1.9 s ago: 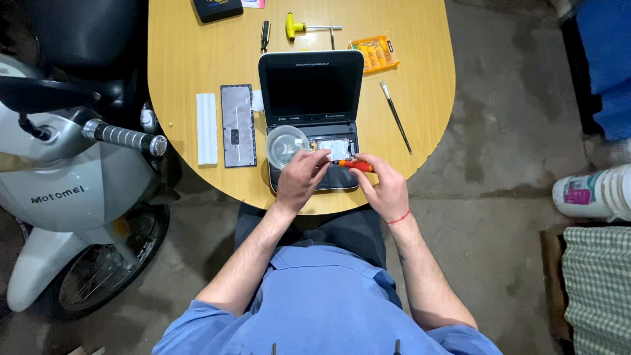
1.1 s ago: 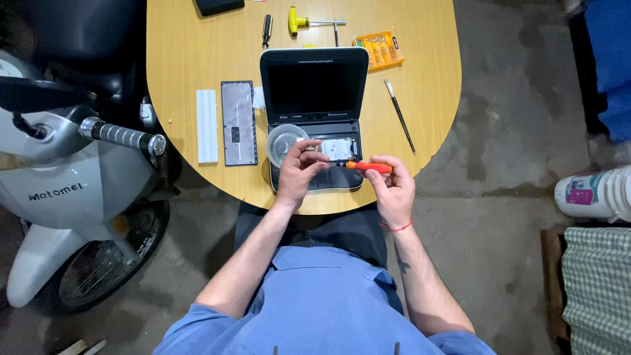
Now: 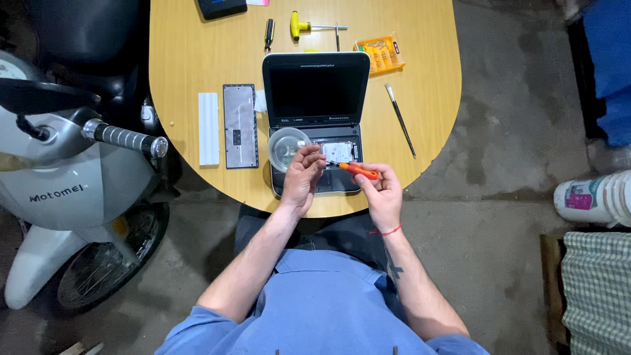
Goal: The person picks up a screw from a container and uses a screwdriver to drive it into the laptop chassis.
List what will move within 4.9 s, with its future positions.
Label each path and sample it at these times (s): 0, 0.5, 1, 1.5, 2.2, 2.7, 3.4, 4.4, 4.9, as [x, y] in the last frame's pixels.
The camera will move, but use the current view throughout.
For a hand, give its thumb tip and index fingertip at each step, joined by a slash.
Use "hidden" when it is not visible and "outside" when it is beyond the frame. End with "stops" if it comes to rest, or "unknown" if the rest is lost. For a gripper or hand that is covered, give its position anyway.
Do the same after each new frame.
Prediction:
orange-red screwdriver: [358, 171] [361, 163] [358, 161] [357, 165] [355, 168] [353, 169] [357, 165] [385, 160] [381, 159]
left hand: [325, 159]/[317, 145] [315, 149]/[315, 145] [320, 152]/[318, 147] [317, 157]/[314, 152] [316, 159]/[317, 155] [318, 158]/[319, 154] [322, 161]/[321, 155] [353, 176]/[349, 167] [355, 172]/[352, 160]
right hand: [357, 175]/[364, 166] [363, 167]/[370, 159] [358, 166]/[367, 155] [358, 171]/[367, 159] [355, 172]/[363, 161] [350, 173]/[355, 166] [356, 170]/[362, 157] [384, 162]/[390, 150] [380, 160]/[385, 149]

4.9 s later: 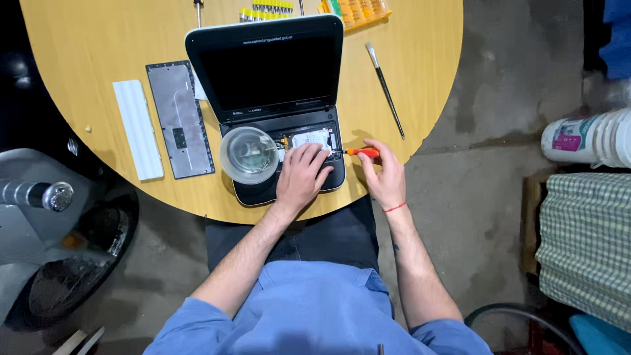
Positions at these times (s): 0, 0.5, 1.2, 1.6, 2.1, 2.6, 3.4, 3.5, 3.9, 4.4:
right hand: [361, 153]/[366, 139] [356, 154]/[362, 140] [353, 155]/[356, 141] [352, 156]/[354, 142] [351, 158]/[350, 145] [350, 158]/[349, 146] [349, 159]/[348, 146] [349, 159]/[349, 146] [365, 154]/[369, 139] [365, 155]/[370, 139]

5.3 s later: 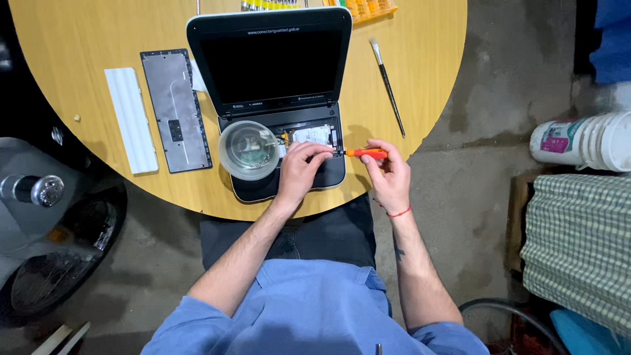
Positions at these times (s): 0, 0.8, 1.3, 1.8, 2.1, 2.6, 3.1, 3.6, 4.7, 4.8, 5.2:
right hand: [366, 156]/[373, 140] [357, 153]/[361, 138] [352, 154]/[354, 139] [359, 150]/[363, 134] [364, 148]/[368, 134] [366, 148]/[370, 135] [361, 151]/[366, 137] [364, 153]/[368, 139] stops

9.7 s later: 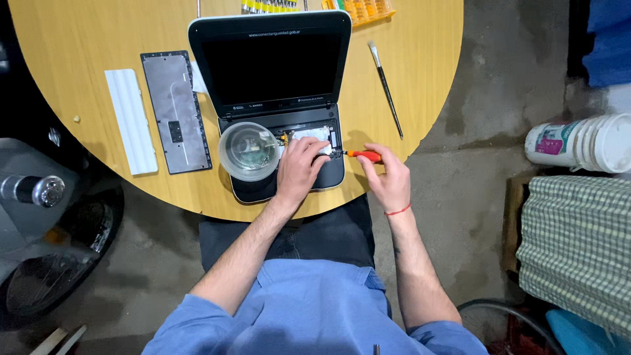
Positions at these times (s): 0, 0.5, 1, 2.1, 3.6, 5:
orange-red screwdriver: [363, 155] [355, 153] [353, 154] [350, 155] [344, 156] [358, 145]
right hand: [360, 157]/[365, 145] [352, 159]/[354, 147] [351, 159]/[353, 147] [343, 157]/[350, 150] [343, 164]/[342, 159] [357, 147]/[361, 127]

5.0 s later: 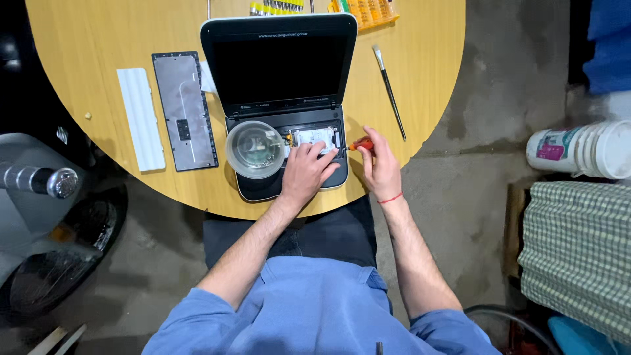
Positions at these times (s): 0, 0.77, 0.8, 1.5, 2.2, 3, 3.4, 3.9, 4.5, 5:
left hand: [339, 164]/[335, 150] [338, 164]/[333, 148] [338, 164]/[333, 148] [337, 155]/[336, 144] [335, 151]/[335, 148] stops
right hand: [361, 146]/[364, 126] [356, 149]/[360, 130] [356, 149]/[361, 130] [377, 146]/[384, 128] [376, 144]/[384, 126] [368, 150]/[373, 134] [368, 150]/[374, 133] [366, 152]/[373, 135] [355, 159]/[364, 145] [358, 157]/[364, 145]

